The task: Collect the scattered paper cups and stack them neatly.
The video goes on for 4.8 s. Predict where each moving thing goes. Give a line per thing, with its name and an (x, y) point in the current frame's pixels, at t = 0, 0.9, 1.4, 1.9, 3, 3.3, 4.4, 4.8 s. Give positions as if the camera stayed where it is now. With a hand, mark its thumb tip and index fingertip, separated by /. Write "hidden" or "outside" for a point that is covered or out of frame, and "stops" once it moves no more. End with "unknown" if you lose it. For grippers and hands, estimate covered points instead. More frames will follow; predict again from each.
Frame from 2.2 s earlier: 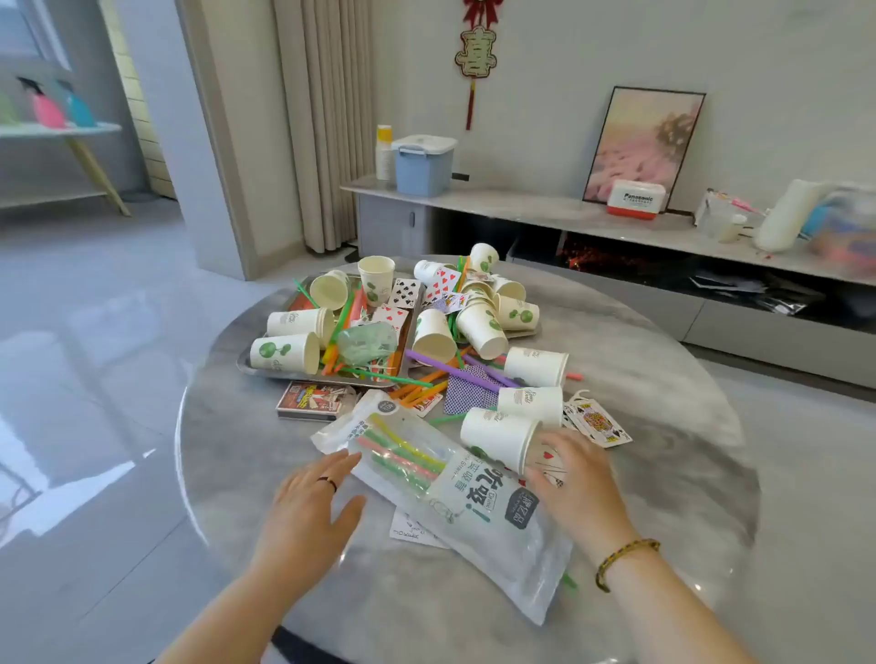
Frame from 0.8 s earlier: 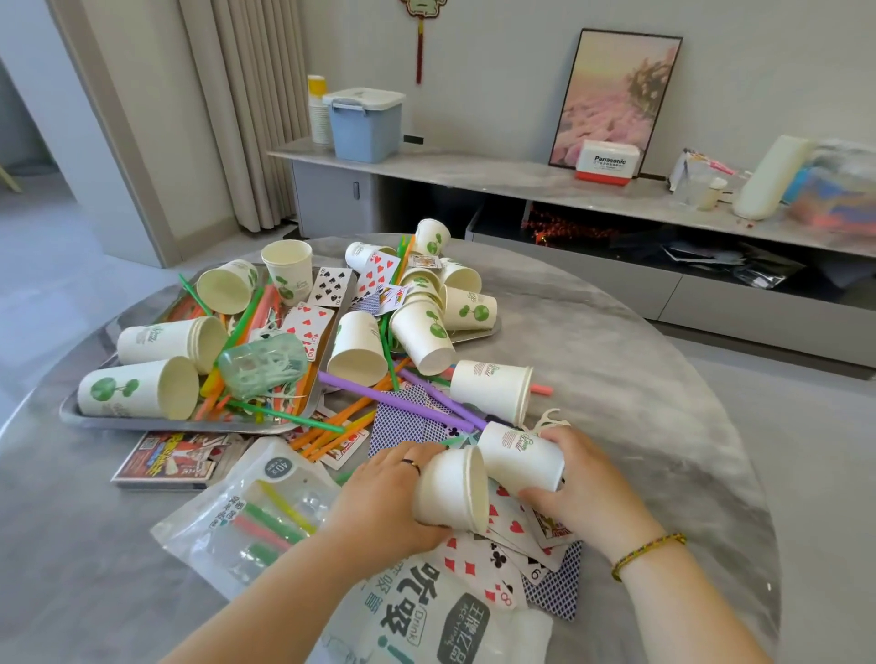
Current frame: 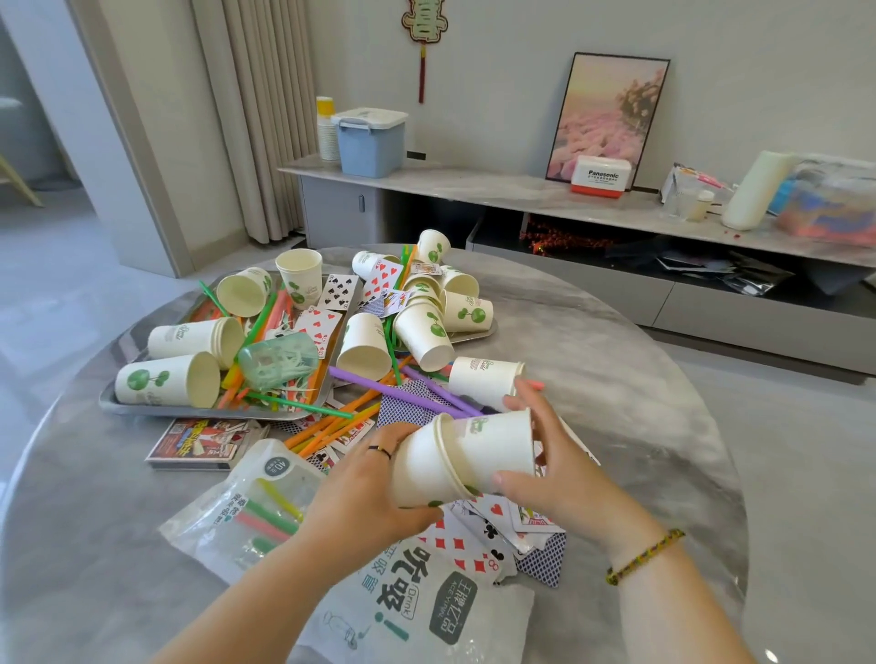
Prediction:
white paper cup with green print: (428, 465) (340, 402) (337, 401) (317, 392) (286, 380) (289, 399) (267, 383) (245, 372)
white paper cup with green print: (486, 381) (489, 381) (481, 359) (346, 358) hidden hidden hidden hidden
white paper cup with green print: (424, 335) (424, 335) (424, 335) (424, 335) (406, 299) (300, 331) (289, 358) hidden
left hand: (446, 500)/(426, 418) (364, 436)/(327, 379) (367, 429)/(329, 383) (355, 428)/(314, 375) (316, 413)/(281, 363) (324, 427)/(288, 370) (299, 417)/(260, 357) (274, 405)/(236, 360)
right hand: (485, 483)/(500, 374) (487, 392)/(532, 356) (484, 348)/(507, 331) (315, 341)/(321, 321) (359, 323)/(409, 278) (288, 374)/(348, 296) (278, 359)/(290, 328) (352, 307)/(387, 325)

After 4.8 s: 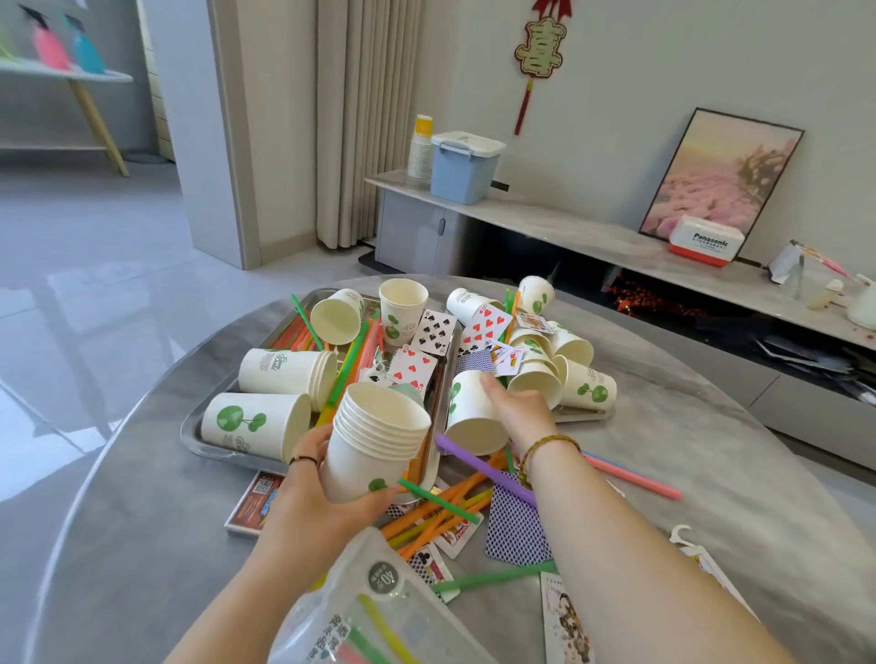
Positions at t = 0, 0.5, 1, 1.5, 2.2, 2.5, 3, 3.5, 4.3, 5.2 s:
white paper cup with green print: (370, 449) (371, 448) (359, 461) (385, 552) (99, 486) (96, 470) (108, 480) (190, 489) (165, 471) (338, 556)
white paper cup with green print: (474, 412) (470, 421) (487, 391) (430, 477) hidden hidden hidden hidden hidden hidden
white paper cup with green print: (256, 424) (256, 424) (256, 424) (256, 424) (256, 424) (248, 423) (261, 403) (264, 429) hidden hidden
left hand: (393, 494)/(356, 426) (405, 492)/(358, 424) (378, 498)/(344, 427) (423, 620)/(387, 499) (168, 501)/(89, 465) (154, 465)/(80, 444) (162, 494)/(88, 461) (229, 529)/(185, 442) (214, 500)/(150, 455) (353, 568)/(350, 443)
right hand: (478, 371)/(503, 391) (470, 409)/(514, 371) (477, 418)/(505, 384) (385, 455)/(388, 388) (264, 457)/(303, 380) (238, 454)/(269, 380) (258, 431)/(279, 379) (197, 416)/(189, 383) (279, 398)/(294, 335) (383, 579)/(342, 451)

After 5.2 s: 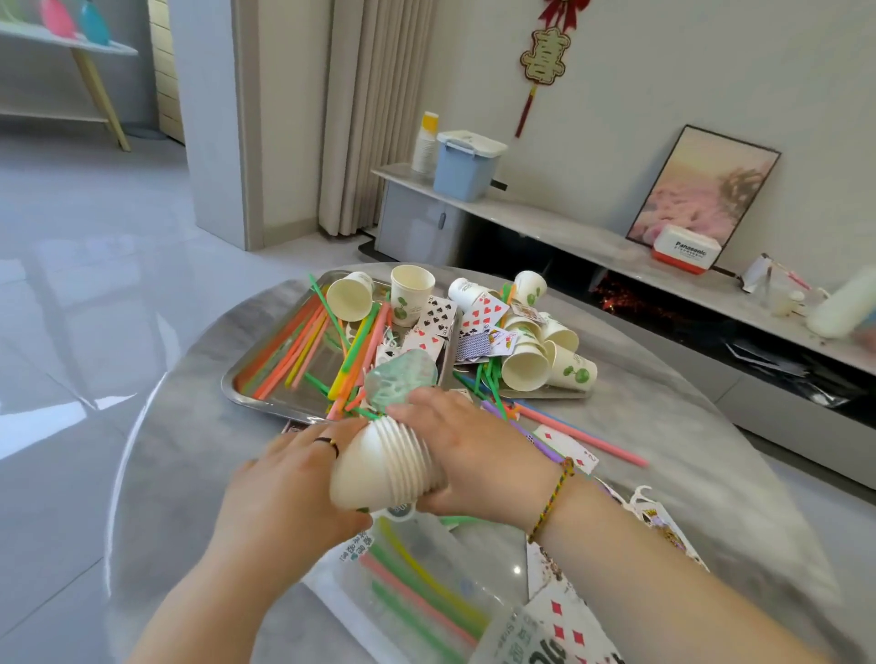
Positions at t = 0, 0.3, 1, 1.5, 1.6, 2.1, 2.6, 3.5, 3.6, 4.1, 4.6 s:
white paper cup with green print: (376, 468) (422, 489) (760, 489) (767, 500) (772, 499) (784, 495) stops
white paper cup with green print: (571, 370) (571, 370) (571, 370) (571, 370) (571, 370) (571, 370) (559, 366) (583, 403) (579, 426) (465, 456) (376, 388)
left hand: (386, 480)/(386, 386) (413, 625)/(409, 481) (612, 507)/(600, 455) (571, 495)/(573, 453) (557, 485)/(558, 441) (505, 413)/(507, 391) (465, 404)/(461, 366) (485, 444)/(483, 382) (520, 483)/(509, 400) (500, 509)/(464, 427) (410, 404)/(369, 362)
right hand: (406, 493)/(375, 394) (458, 533)/(438, 439) (726, 518)/(774, 506) (716, 528)/(765, 520) (720, 533)/(777, 530) (678, 525)/(690, 509) (559, 385)/(570, 346) (575, 416)/(592, 373) (574, 442)/(592, 391) (498, 482)/(475, 415) (525, 335)/(551, 338)

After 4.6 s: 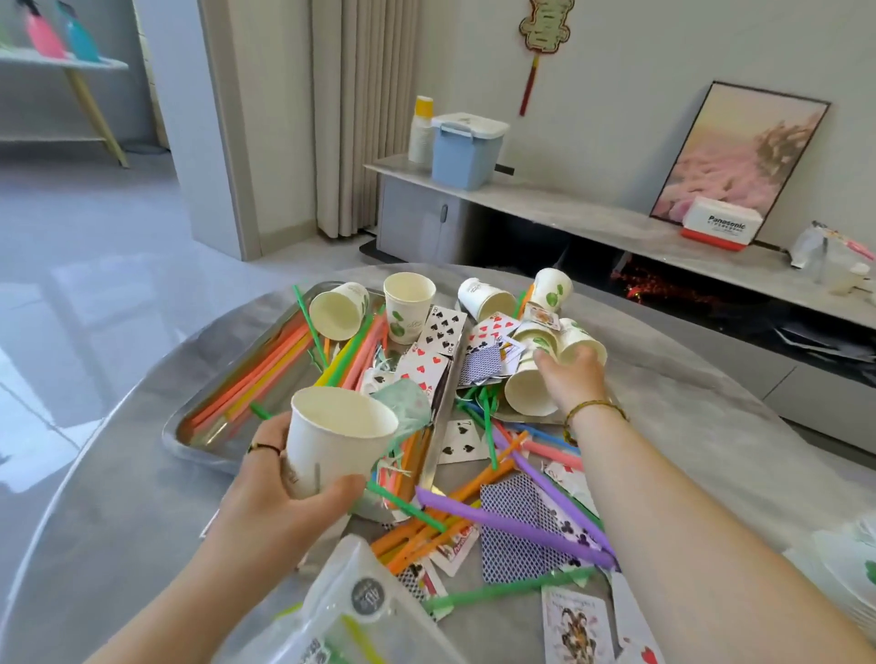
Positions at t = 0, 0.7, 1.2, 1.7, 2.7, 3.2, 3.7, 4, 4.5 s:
white paper cup with green print: (335, 441) (336, 444) (379, 499) (390, 503) (328, 422) (344, 448) (385, 490) (402, 510) (419, 552)
white paper cup with green print: (534, 385) (581, 369) (494, 476) (432, 474) hidden hidden hidden hidden hidden
white paper cup with green print: (582, 342) (582, 342) (582, 342) (582, 342) (570, 337) (601, 364) (601, 467) (623, 481) (513, 554)
white paper cup with green print: (535, 338) (535, 338) (535, 338) (535, 338) (535, 338) (554, 381) (540, 486) (536, 507) (532, 500)
left hand: (373, 467)/(322, 408) (369, 489)/(331, 419) (413, 557)/(394, 464) (434, 583)/(401, 467) (357, 489)/(318, 397) (387, 502)/(345, 420) (411, 545)/(386, 453) (421, 575)/(406, 464) (442, 619)/(444, 502)
right hand: (535, 347)/(568, 347) (567, 351)/(580, 357) (473, 494)/(458, 438) (394, 392)/(380, 384) (550, 349)/(588, 330) (580, 382)/(617, 349) (577, 499)/(624, 434) (621, 493)/(660, 443) (495, 602)/(492, 463)

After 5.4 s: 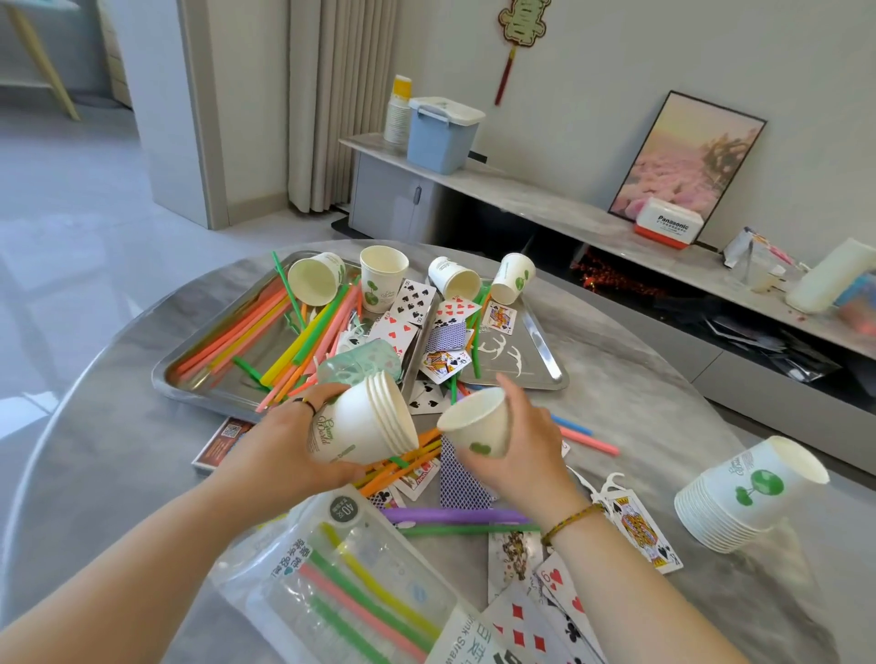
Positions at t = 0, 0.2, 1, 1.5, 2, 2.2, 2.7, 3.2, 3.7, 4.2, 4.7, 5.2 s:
white paper cup with green print: (359, 422) (374, 438) (428, 485) (709, 479) outside outside (843, 477) (811, 483) (801, 478) hidden hidden hidden
white paper cup with green print: (478, 423) (481, 388) (460, 455) hidden hidden hidden hidden hidden hidden hidden hidden hidden
left hand: (373, 469)/(361, 383) (389, 483)/(378, 400) (436, 537)/(433, 446) (456, 553)/(466, 474) (525, 569)/(507, 490) (563, 602)/(513, 508) (534, 577)/(513, 500) (514, 550)/(510, 486) (366, 451)/(366, 404) (287, 384)/(277, 360) (234, 369)/(255, 325) (269, 359)/(208, 278)
right hand: (453, 441)/(486, 363) (459, 387)/(508, 355) (418, 493)/(425, 395) (659, 468)/(687, 443) (871, 434)/outside (816, 447)/outside (742, 483)/(787, 463) (716, 507)/(758, 489) (644, 545)/(651, 565) (403, 328)/(426, 307) (328, 255)/(329, 250) (313, 252)/(317, 263)

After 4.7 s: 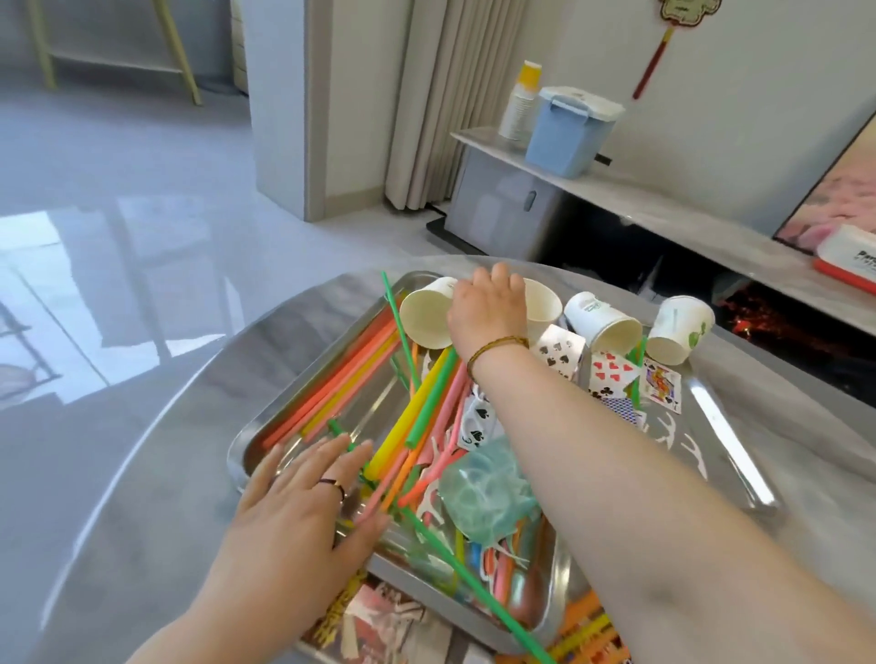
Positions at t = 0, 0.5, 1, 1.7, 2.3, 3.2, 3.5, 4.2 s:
white paper cup with green print: (430, 312) (442, 342) (361, 426) (374, 438) (401, 456) (380, 457) hidden hidden
white paper cup with green print: (538, 308) (538, 308) (538, 308) (523, 329) (493, 397) (427, 421) hidden hidden
left hand: (361, 544)/(373, 401) (394, 470)/(324, 341) (396, 491)/(354, 412) (406, 506)/(375, 424) (436, 525)/(418, 433) (408, 548)/(413, 444) unknown
right hand: (461, 288)/(460, 279) (461, 296)/(467, 315) (458, 308)/(454, 310) (519, 331)/(532, 270) (522, 399)/(502, 313) (631, 344)/(630, 319) unknown

